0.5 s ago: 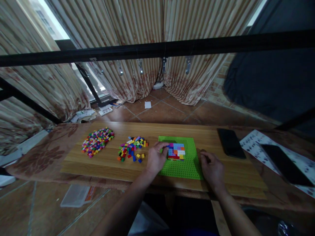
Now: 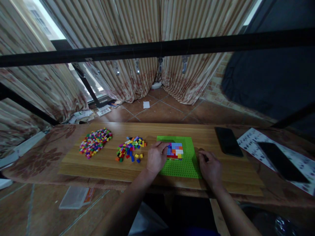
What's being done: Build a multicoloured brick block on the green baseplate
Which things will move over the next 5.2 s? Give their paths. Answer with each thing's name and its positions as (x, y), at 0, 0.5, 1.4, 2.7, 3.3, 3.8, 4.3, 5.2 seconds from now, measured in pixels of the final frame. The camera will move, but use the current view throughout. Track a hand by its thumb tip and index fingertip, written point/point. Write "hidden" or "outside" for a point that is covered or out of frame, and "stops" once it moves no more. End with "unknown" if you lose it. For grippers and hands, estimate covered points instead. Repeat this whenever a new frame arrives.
left hand: (167, 148)/(172, 145) (169, 147)/(173, 146) (160, 149)/(164, 140) (168, 149)/(172, 141) (159, 149)/(163, 142) (163, 154)/(167, 148) (166, 156)/(171, 150) (155, 163)/(158, 154)
right hand: (201, 154)/(198, 153) (201, 154)/(198, 153) (201, 154)/(199, 153) (171, 144)/(168, 145) (171, 146)/(169, 147) (173, 147)/(171, 147) (171, 148)/(169, 150) (181, 160)/(175, 154)

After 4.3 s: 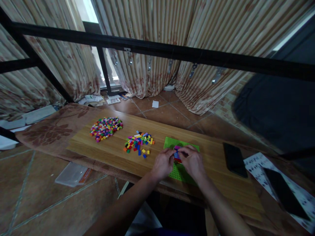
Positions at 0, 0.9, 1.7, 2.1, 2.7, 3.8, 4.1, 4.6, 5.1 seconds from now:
small blue brick: (145, 156) (145, 156) (144, 157) (142, 155) (151, 154) (176, 151) (174, 150) (173, 149) (157, 157)
left hand: (173, 158)/(179, 153) (161, 162)/(165, 154) (134, 159)/(136, 158) (139, 157)/(142, 153) (152, 157)/(153, 153) (175, 153)/(177, 148) (174, 152)/(176, 148) (173, 151)/(176, 149) (155, 159)/(159, 157)
right hand: (179, 151)/(177, 153) (190, 165)/(185, 158) (145, 159)/(144, 156) (146, 157)/(144, 155) (159, 167)/(155, 163) (188, 183)/(184, 178) (188, 183)/(183, 179) (188, 184)/(182, 181) (177, 181)/(173, 177)

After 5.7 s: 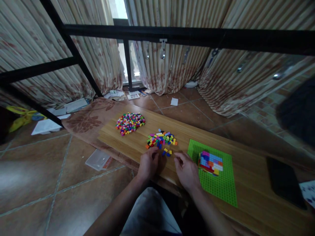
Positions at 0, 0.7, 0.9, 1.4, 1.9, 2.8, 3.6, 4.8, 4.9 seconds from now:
left hand: (157, 154)/(161, 151) (159, 162)/(163, 162) (159, 164)/(164, 164) (159, 166)/(163, 164) (159, 164)/(164, 164) (159, 163)/(163, 164) (159, 163)/(163, 165) (161, 158)/(164, 157) (165, 158)/(167, 159)
right hand: (177, 159)/(173, 156) (172, 152)/(169, 147) (165, 149)/(162, 145) (164, 146)/(161, 144) (171, 150)/(168, 147) (170, 146)/(167, 142) (165, 144)/(157, 145) (167, 155)/(163, 151) (170, 159)/(167, 153)

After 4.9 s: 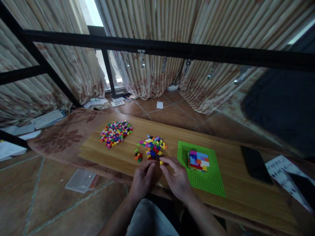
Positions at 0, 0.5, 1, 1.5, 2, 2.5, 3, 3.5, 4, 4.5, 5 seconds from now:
small yellow brick: (161, 163) (187, 165) (191, 154) stops
small orange brick: (136, 158) (136, 158) (136, 158) (136, 158) (136, 158) (136, 158) (138, 159) (140, 161) (185, 187) (195, 184) hidden
left hand: (157, 165)/(159, 166) (188, 165)/(186, 168) (190, 153)/(189, 162) (193, 153)/(189, 161) (193, 154)/(188, 159) (163, 165)/(159, 173) (137, 164)/(136, 158) (142, 163)/(142, 159) (187, 188)/(186, 188) (198, 180)/(195, 186) (162, 171)/(163, 174)
right hand: (162, 166)/(158, 160) (189, 171)/(189, 160) (228, 178)/(222, 172) (219, 165)/(215, 156) (207, 164)/(205, 152) (223, 181)/(219, 172) (183, 195)/(178, 188) (176, 198)/(170, 192) (184, 193)/(180, 182) (196, 189)/(193, 181) (179, 183)/(175, 178)

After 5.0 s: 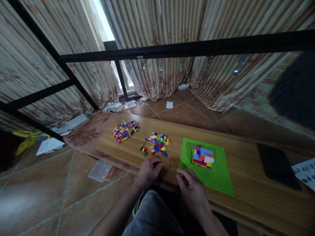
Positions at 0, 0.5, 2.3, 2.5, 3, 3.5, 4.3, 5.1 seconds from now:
small lilac brick: hidden hidden (180, 160) (186, 162) (169, 164) hidden hidden (167, 157)
small lilac brick: hidden hidden (182, 162) (188, 164) hidden hidden hidden (169, 161)
left hand: (163, 164)/(164, 167) (148, 155)/(150, 155) (156, 151)/(155, 152) (151, 145)/(153, 147) (150, 150)/(155, 148) (150, 146)/(154, 145) (152, 143)/(150, 137) (166, 159)/(169, 155)
right hand: (179, 175)/(175, 171) (152, 148)/(153, 148) (183, 164)/(181, 159) (188, 166)/(186, 161) (171, 167)/(169, 164) (163, 160)/(162, 158) (163, 150)/(163, 148) (172, 152)/(168, 149)

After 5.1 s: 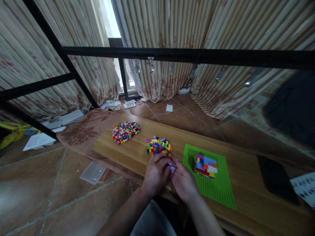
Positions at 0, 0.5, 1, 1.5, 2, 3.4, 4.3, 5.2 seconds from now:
small lilac brick: (170, 164) (179, 166) (201, 162) (203, 161) (202, 161) (205, 166) (205, 166) hidden
small lilac brick: (173, 168) hidden hidden hidden hidden (213, 196) (204, 180) (203, 163)
left hand: (169, 166)/(173, 162) (179, 167)/(180, 168) (200, 164)/(203, 164) (202, 161)/(205, 163) (203, 164)/(204, 161) (204, 188)/(209, 184) (202, 179)/(205, 182) (200, 163)/(202, 164)
right hand: (176, 159)/(172, 156) (186, 178)/(184, 175) (218, 190)/(212, 186) (227, 193)/(220, 189) (225, 192)/(219, 188) (231, 188)/(209, 181) (202, 188)/(203, 177) (204, 167)/(202, 158)

